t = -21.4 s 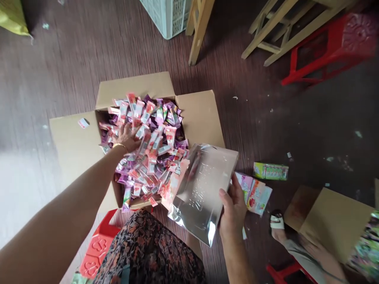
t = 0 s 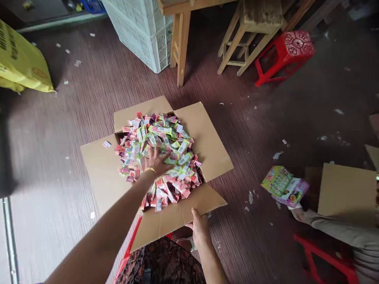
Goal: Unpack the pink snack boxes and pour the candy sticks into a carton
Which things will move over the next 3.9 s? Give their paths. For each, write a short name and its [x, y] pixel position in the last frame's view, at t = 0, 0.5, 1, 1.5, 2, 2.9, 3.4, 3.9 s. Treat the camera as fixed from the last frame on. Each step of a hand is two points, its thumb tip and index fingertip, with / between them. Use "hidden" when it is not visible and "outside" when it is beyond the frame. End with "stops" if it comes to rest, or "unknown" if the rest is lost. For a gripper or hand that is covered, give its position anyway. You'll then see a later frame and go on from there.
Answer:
large brown cardboard carton: hidden [158, 161] [162, 164] [159, 161] [159, 157] hidden hidden [158, 151]
pile of colorful wrapped candy sticks: [158, 158] [158, 157] [164, 164] [161, 162] [159, 161] [160, 150] [158, 147] [155, 146]
left hand: [173, 167]/[169, 152] [162, 196]/[165, 180] [150, 162]/[140, 158] [148, 123]/[142, 118] [154, 131]/[150, 128] [180, 157]/[180, 146] [150, 162]/[154, 158] [144, 173]/[148, 181]

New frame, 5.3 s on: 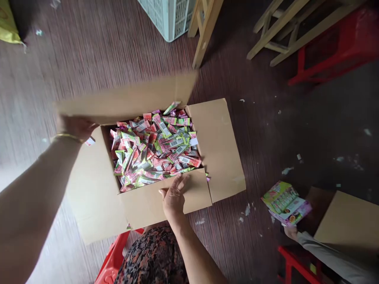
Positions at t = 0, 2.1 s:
large brown cardboard carton: [154, 154] [158, 168]
left hand: [69, 95]/[89, 101] [131, 201]/[132, 190]
right hand: [163, 187]/[180, 174] [171, 181]/[172, 167]

